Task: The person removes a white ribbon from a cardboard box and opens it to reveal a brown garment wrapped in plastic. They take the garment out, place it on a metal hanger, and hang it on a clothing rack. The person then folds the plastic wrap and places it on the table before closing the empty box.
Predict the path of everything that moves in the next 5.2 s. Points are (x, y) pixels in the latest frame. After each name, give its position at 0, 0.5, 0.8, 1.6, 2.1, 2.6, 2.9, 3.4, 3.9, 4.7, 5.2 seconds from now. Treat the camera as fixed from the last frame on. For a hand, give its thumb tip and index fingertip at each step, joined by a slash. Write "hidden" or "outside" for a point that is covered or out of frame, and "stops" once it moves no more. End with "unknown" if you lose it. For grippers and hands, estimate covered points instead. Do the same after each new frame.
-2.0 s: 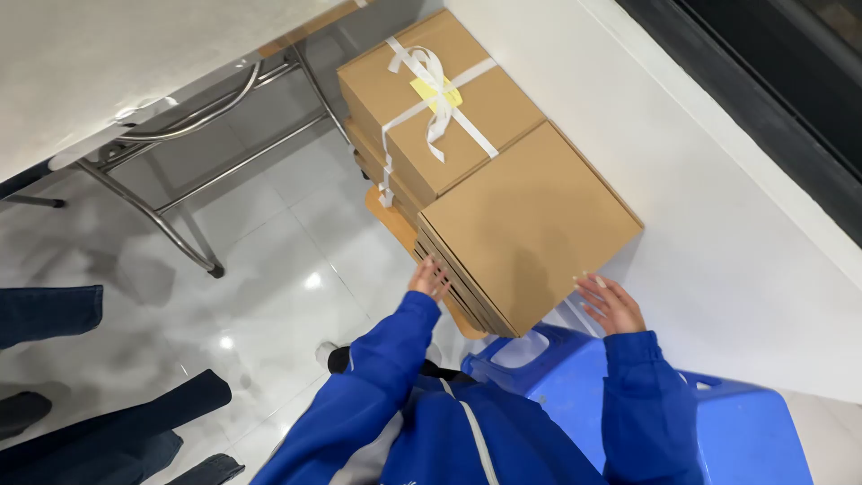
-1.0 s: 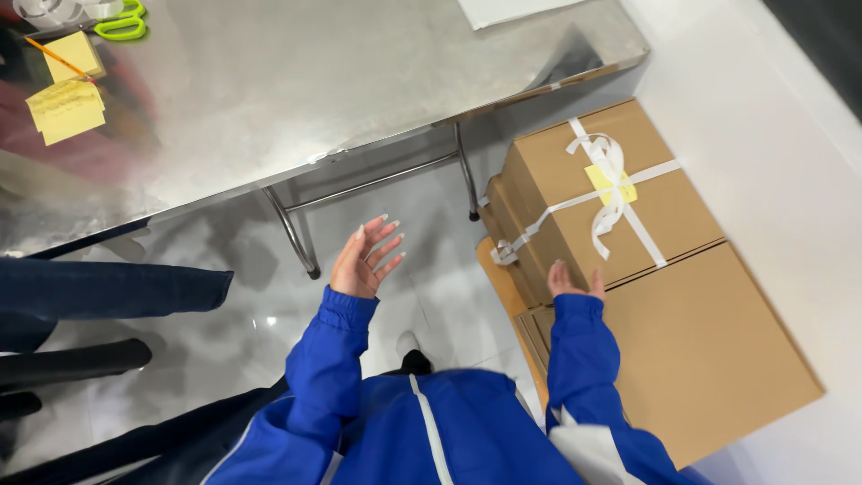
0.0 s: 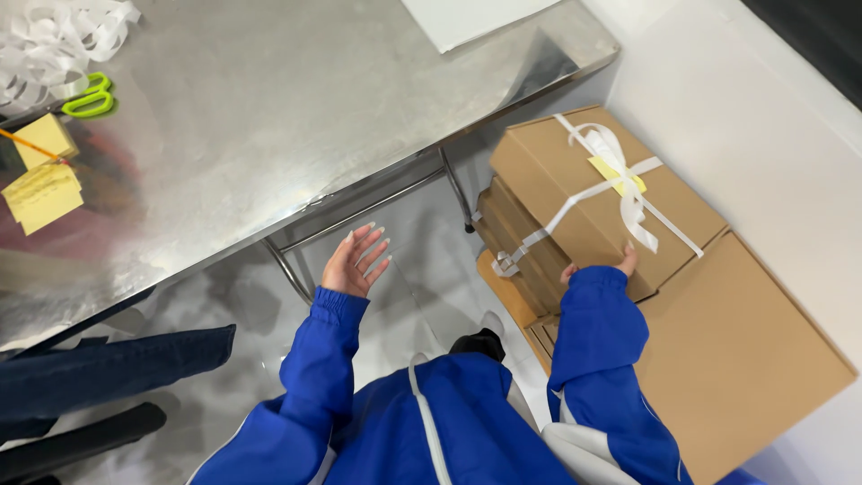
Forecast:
brown cardboard box: (609, 205) (610, 192) (511, 149) (300, 99) (300, 75) (309, 87) stops
white ribbon: (620, 175) (594, 177) (495, 141) (271, 73) (274, 45) (282, 55) (279, 57) (281, 50) (282, 57) (253, 105) (233, 106)
yellow sticky note with writing: (617, 175) (587, 177) (495, 144) (291, 92) (295, 72) (304, 86) stops
left hand: (351, 234)/(368, 227) (403, 207)/(410, 217) (363, 221)/(369, 234) (208, 174)/(234, 208) (212, 133)/(231, 174) (240, 123)/(215, 133) (261, 103)/(230, 89) (282, 96)/(276, 91) (309, 74)/(311, 91) (207, 138)/(214, 146) (103, 228)/(112, 235)
right hand: (627, 249)/(603, 254) (634, 304)/(628, 319) (579, 256)/(581, 263) (374, 99)/(397, 134) (361, 62)/(390, 103) (362, 80)/(359, 57) (339, 82)/(340, 73) (315, 74)/(319, 71) (307, 84)/(311, 81) (310, 97)/(302, 85) (316, 100)/(306, 89)

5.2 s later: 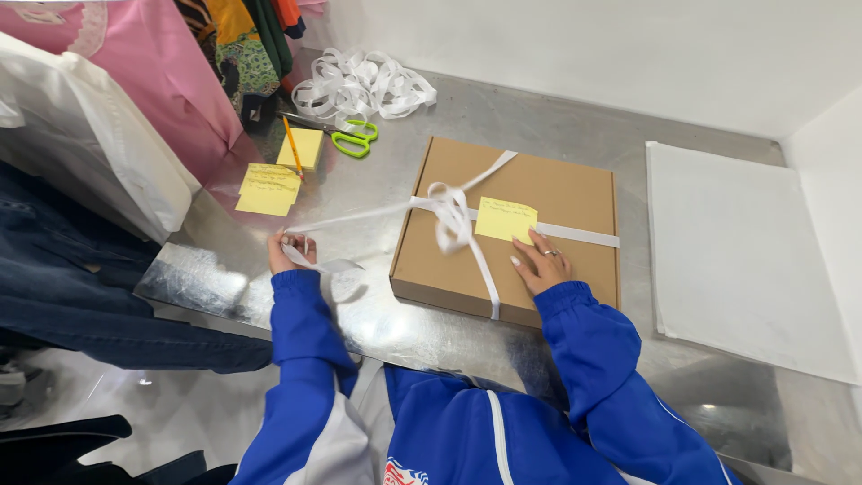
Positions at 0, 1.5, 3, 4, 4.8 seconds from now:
white ribbon: (447, 212) (595, 241) (599, 233) stops
yellow sticky note with writing: (506, 220) (506, 220) (517, 222) (348, 210) (301, 217)
left hand: (286, 232)/(286, 240) (514, 234)/(516, 222) (521, 240)/(517, 212) (330, 219)/(333, 206) (275, 227)/(276, 217)
right hand: (514, 260)/(512, 242) (662, 270)/(682, 256) (533, 238)/(546, 210) (432, 221)/(432, 204) (443, 219)/(441, 213)

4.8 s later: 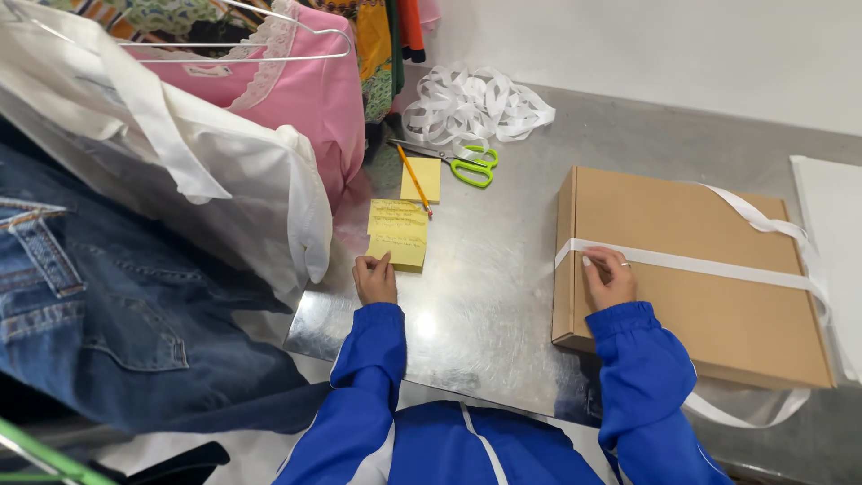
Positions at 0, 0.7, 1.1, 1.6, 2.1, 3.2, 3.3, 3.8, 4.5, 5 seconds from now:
white ribbon: (741, 267) (741, 267) (741, 267) (741, 267) (741, 267) (741, 267) (741, 267) (741, 267) (691, 274) (664, 265)
yellow sticky note with writing: (397, 247) (397, 250) (395, 251) (393, 246) (397, 239) (395, 230) (394, 230) (397, 233) (368, 253) (368, 253)
left hand: (387, 265)/(389, 255) (386, 267)/(388, 253) (407, 266)/(392, 245) (396, 251)/(357, 238) (390, 251)/(364, 242) (382, 240)/(368, 240) (382, 240)/(368, 240) (384, 240)/(361, 237) (574, 253)/(567, 235) (592, 258)/(581, 251)
right hand: (584, 259)/(583, 252) (588, 260)/(585, 254) (586, 259)/(582, 252) (567, 259)/(566, 249) (446, 248)/(426, 226) (447, 233)/(428, 214) (446, 237)/(427, 217) (454, 245)/(447, 213) (608, 269)/(610, 251) (699, 282)/(702, 280)

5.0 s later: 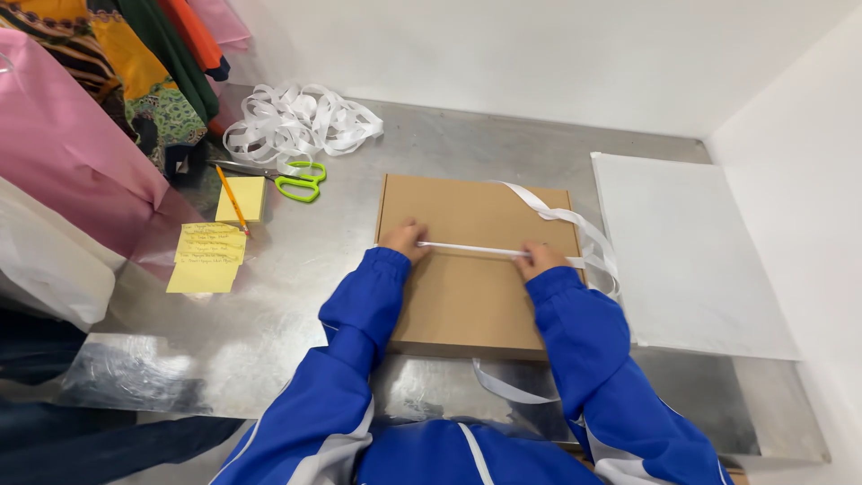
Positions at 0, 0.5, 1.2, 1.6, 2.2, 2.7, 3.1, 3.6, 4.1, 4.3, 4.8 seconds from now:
brown cardboard box: (480, 264) (480, 264) (492, 234) (493, 240) (484, 245) (488, 254) (469, 267) stops
white ribbon: (519, 251) (513, 242) (488, 224) (497, 238) (498, 240) (483, 211) (499, 195) (499, 188) (547, 192) (565, 194) (595, 214)
left hand: (432, 249)/(423, 243) (389, 233)/(381, 233) (410, 213)/(404, 205) (410, 199)/(402, 196) (408, 182)/(402, 178) (393, 154)/(404, 143) (414, 159)/(404, 158) (412, 166)/(410, 166) (459, 147)/(456, 146) (520, 144)/(519, 144) (601, 186)/(595, 181)
right hand: (515, 259)/(521, 257) (575, 246)/(580, 243) (544, 217)/(552, 173) (539, 197)/(548, 178) (564, 177)/(560, 179) (494, 218)/(500, 194) (559, 190)/(567, 183) (565, 182)/(567, 199) (609, 170)/(585, 166) (598, 142)/(599, 159) (683, 104)/(661, 123)

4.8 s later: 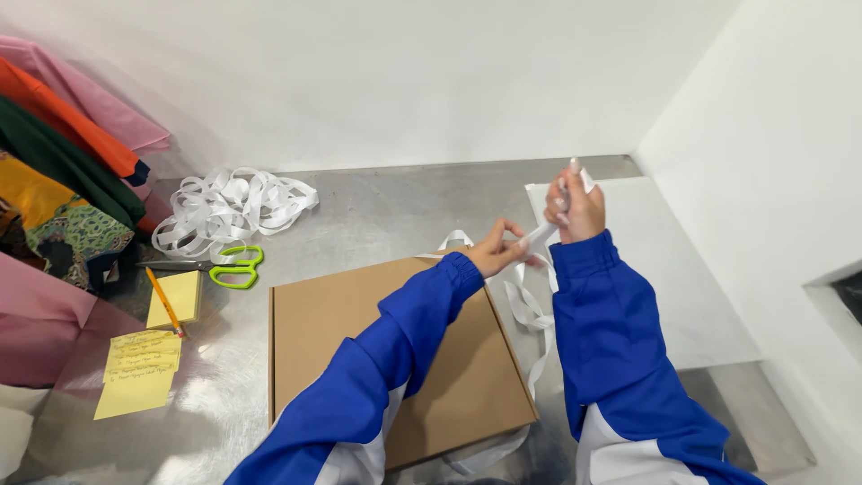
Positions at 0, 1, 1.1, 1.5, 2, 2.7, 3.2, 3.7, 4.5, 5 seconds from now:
white ribbon: (541, 256) (552, 282) (542, 278) (561, 277) (540, 330) (550, 236) (428, 161) (309, 148) (320, 224) (296, 216)
left hand: (525, 244)/(520, 237) (570, 205)/(575, 217) (542, 198)/(544, 207) (511, 251)/(508, 269) (512, 290)/(507, 294) (544, 292)/(546, 249) (341, 275)/(338, 255) (222, 290)/(217, 276) (252, 279)/(249, 268) (246, 280)/(242, 268)
right hand: (576, 161)/(561, 181) (518, 286)/(529, 258) (524, 286)/(521, 281) (609, 252)/(617, 236) (537, 341)/(543, 322) (552, 211)/(554, 210) (433, 129)/(428, 130) (318, 111)/(312, 113) (418, 270)/(423, 249) (355, 204)/(356, 205)

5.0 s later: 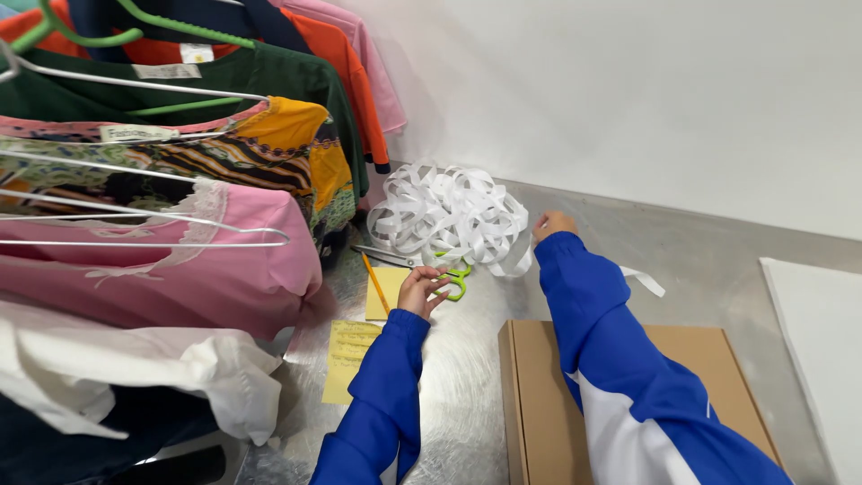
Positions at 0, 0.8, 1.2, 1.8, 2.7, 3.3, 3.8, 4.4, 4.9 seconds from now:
brown cardboard box: (633, 418) (633, 418) (612, 429) (620, 428) (681, 416) (638, 381) (683, 444) (681, 394) (651, 339)
left hand: (435, 288)/(436, 276) (433, 301)/(433, 288) (491, 326)/(480, 318) (488, 365)/(471, 389) (509, 411)/(495, 396) (495, 426)/(494, 433) (506, 429)/(504, 413) (505, 287)/(512, 287) (528, 210)/(531, 200)
right hand: (539, 227)/(539, 227) (559, 233)/(555, 228) (654, 319)/(656, 301) (750, 424)/(733, 438) (829, 473)/(763, 449) (756, 461)/(713, 473) outside/(796, 481) outside outside

